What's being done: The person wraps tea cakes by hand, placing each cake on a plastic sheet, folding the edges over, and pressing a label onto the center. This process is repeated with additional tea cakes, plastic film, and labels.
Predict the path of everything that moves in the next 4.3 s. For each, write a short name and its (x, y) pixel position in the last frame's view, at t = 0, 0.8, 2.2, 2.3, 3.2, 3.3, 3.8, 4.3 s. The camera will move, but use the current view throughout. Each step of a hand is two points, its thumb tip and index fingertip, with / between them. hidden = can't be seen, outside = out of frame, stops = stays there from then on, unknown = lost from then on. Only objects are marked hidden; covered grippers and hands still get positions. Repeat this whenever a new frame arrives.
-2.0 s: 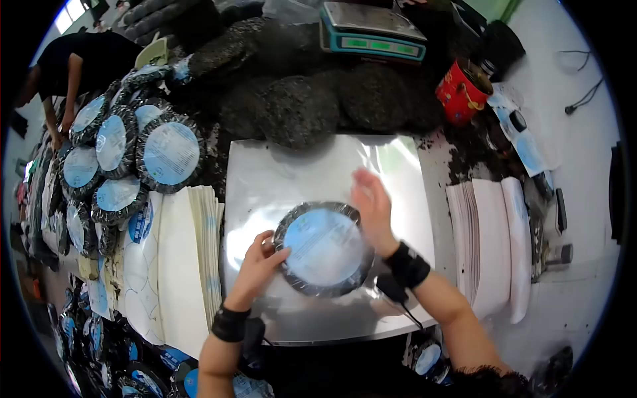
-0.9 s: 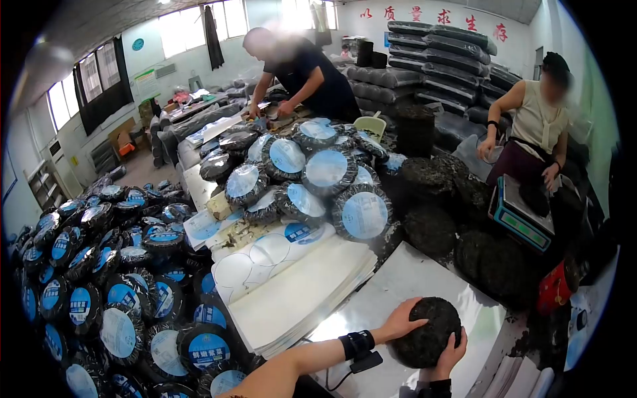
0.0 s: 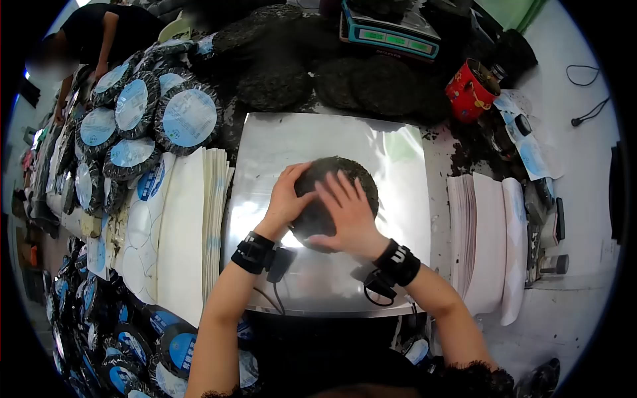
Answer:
dark round tea cake: (333, 202) (330, 206) (326, 210) (323, 210) (341, 201) (344, 197) (341, 193) (355, 196)
clear plastic sheet: (328, 214) (328, 214) (315, 223) (315, 213) (342, 196) (347, 188) (343, 189) (356, 196)
left hand: (314, 194)/(309, 163) (316, 224)/(275, 206) (325, 241)/(308, 210) (337, 231)/(326, 207) (342, 226)/(330, 190) (339, 225)/(336, 186) (345, 210)/(340, 182) (352, 214)/(350, 180)
right hand: (314, 235)/(326, 181) (337, 206)/(363, 171) (321, 225)/(331, 183) (346, 234)/(338, 209) (333, 216)/(342, 193) (338, 193)/(350, 173) (347, 190)/(353, 177) (349, 218)/(353, 213)

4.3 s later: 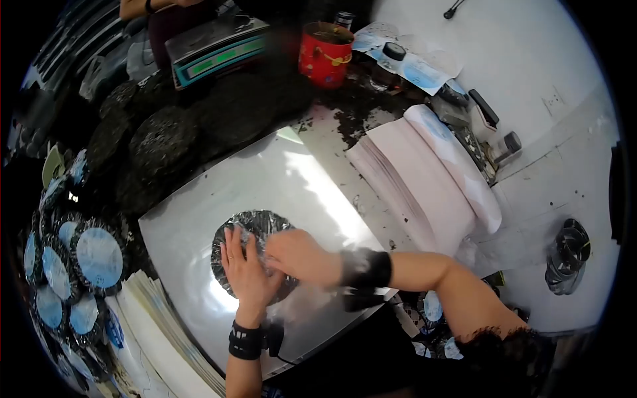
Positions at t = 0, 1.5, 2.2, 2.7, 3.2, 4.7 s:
dark round tea cake: (256, 256) (239, 263) (202, 284) (22, 258) hidden hidden
dark round tea cake: (164, 139) (164, 139) (164, 139) (221, 232) (250, 254) (246, 273)
clear plastic sheet: (256, 256) (241, 263) (204, 284) (22, 258) hidden hidden
round blue label: hidden (240, 261) (201, 283) hidden hidden hidden
left hand: (275, 259)/(250, 231) (282, 259)/(274, 243) (200, 306)/(192, 296) (162, 302)/(153, 290) (232, 264)/(199, 247) (259, 373)/(250, 371)
right hand: (274, 266)/(275, 258) (264, 234)/(249, 211) (192, 193)/(171, 164) (251, 257)/(225, 238) (268, 241)/(274, 211) (253, 305)/(222, 272)

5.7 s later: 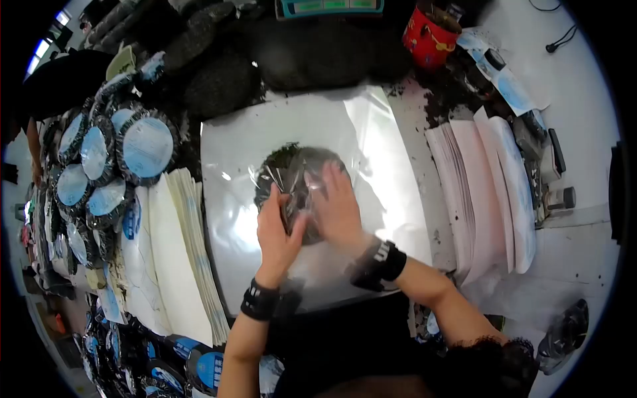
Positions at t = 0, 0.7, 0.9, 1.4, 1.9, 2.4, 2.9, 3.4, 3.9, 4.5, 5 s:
dark round tea cake: (302, 194) (292, 178) (291, 170) (296, 186) (292, 188) (321, 194) (325, 194) (313, 192) (305, 187) (267, 214) (78, 124)
dark round tea cake: hidden hidden hidden hidden hidden hidden hidden hidden hidden (218, 74) (289, 159)
clear plastic sheet: (304, 194) (298, 179) (299, 176) (301, 191) (299, 191) (313, 193) (318, 194) (310, 192) (305, 188) (269, 215) (78, 124)
round blue label: hidden hidden hidden hidden hidden hidden (537, 228) (397, 186) (301, 184) (268, 214) (76, 123)
pale pink label backing sheet: (495, 187) (495, 187) (495, 187) (495, 187) (495, 187) (484, 195) (489, 192) stops
left hand: (303, 213)/(282, 189) (321, 203)/(292, 165) (316, 204)/(297, 180) (307, 193)/(287, 166) (312, 205)/(298, 167) (321, 199)/(302, 165) (320, 198)/(304, 163) (322, 199)/(308, 167) (276, 178)/(280, 158) (243, 225)/(238, 213) (212, 217)/(201, 201)
right hand: (308, 210)/(325, 171) (294, 199)/(299, 159) (297, 200)/(297, 150) (301, 187)/(302, 167) (313, 199)/(311, 185) (484, 255)/(495, 256) (526, 244)/(529, 245) (387, 208)/(395, 173) (300, 186)/(295, 155) (268, 110)/(250, 80) (290, 196)/(280, 165)

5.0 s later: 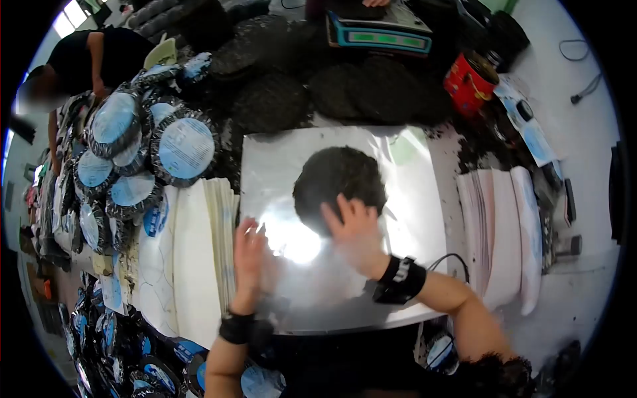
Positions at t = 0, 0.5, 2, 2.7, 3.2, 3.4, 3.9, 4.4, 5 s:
dark round tea cake: (339, 191) (355, 218) (352, 220) (343, 210) (350, 218) (356, 223) stops
clear plastic sheet: (341, 229) (341, 229) (342, 217) (338, 206) (344, 221) (346, 225) (346, 225) (346, 227) (351, 226)
round blue label: hidden hidden hidden hidden hidden hidden hidden (550, 254) (355, 222)
left hand: (249, 235)/(238, 215) (331, 218)/(305, 188) (337, 231)/(325, 209) (357, 245)/(343, 198) (354, 230)/(347, 208) (356, 225)/(348, 196) (370, 238)/(360, 200) (368, 238)/(363, 201) (370, 240)/(375, 219)
right hand: (331, 225)/(326, 195) (368, 214)/(386, 185) (370, 238)/(396, 206) (344, 223)/(354, 195) (358, 205)/(361, 191) (351, 219)/(353, 193) (439, 229)/(443, 225) (544, 269)/(551, 264) (370, 239)/(370, 201)

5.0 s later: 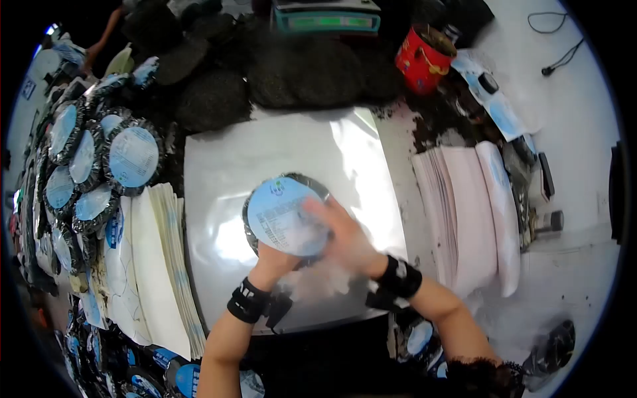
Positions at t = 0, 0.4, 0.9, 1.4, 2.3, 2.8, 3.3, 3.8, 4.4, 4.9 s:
dark round tea cake: (290, 220) (292, 222) (267, 242) (93, 111) stops
dark round tea cake: (323, 70) (323, 70) (325, 71) (306, 191) (287, 209) (286, 218) (288, 215) (285, 217) (279, 214) (284, 218)
clear plastic sheet: (290, 220) (292, 222) (267, 242) (93, 111) stops
clear plastic sheet: hidden hidden (291, 220) (291, 220) (291, 220) (294, 224) (293, 214) (289, 198) (292, 215) (289, 219)
round blue label: (288, 216) (286, 220) (265, 244) (92, 109) stops
left hand: (311, 234)/(313, 210) (232, 224)/(223, 206) (225, 248)/(219, 237) (199, 218)/(193, 197) (266, 202)/(247, 174) (230, 313)/(229, 307) (279, 242)/(272, 219) (294, 247)/(275, 215) (292, 241)/(278, 201) (289, 220)/(280, 195)
right hand: (306, 233)/(305, 192) (262, 251)/(249, 207) (339, 83)/(343, 90) (337, 173)/(336, 162) (290, 226)/(304, 178) (272, 251)/(271, 201) (303, 304)/(299, 258) (292, 235)/(299, 198) (280, 220)/(284, 181) (271, 220)/(271, 191)

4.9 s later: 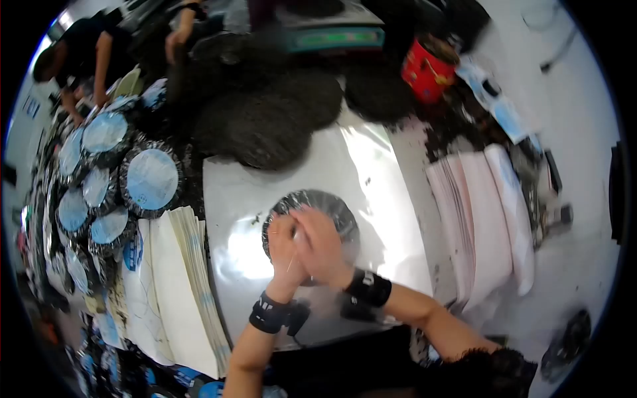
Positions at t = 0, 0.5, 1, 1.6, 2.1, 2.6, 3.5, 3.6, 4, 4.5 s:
dark round tea cake: (311, 236) (320, 240) (321, 239) (316, 241) (311, 239) (186, 219) hidden hidden hidden hidden
dark round tea cake: (269, 134) (269, 134) (269, 134) (269, 134) (269, 134) (266, 133) (310, 235) (309, 234) (320, 240) (319, 237)
clear plastic sheet: (311, 236) (304, 240) (301, 241) (308, 237) (311, 242) (188, 222) hidden hidden hidden hidden
round blue label: hidden hidden (503, 163) (317, 236) (307, 237) (183, 222) hidden hidden hidden hidden
left hand: (315, 238)/(306, 214) (335, 250)/(321, 213) (332, 247)/(323, 215) (334, 251)/(329, 228) (261, 244)/(243, 222) (157, 253)/(149, 242) (286, 242)/(257, 223) (274, 257)/(254, 239) (260, 341)/(258, 336) (317, 264)/(308, 245)
right hand: (298, 239)/(297, 210) (345, 238)/(348, 233) (501, 171)/(506, 175) (333, 270)/(334, 229) (286, 268)/(278, 226) (296, 130)/(316, 142) (305, 260)/(311, 208) (295, 271)/(292, 223) (297, 271)/(302, 222) (332, 289)/(328, 257)

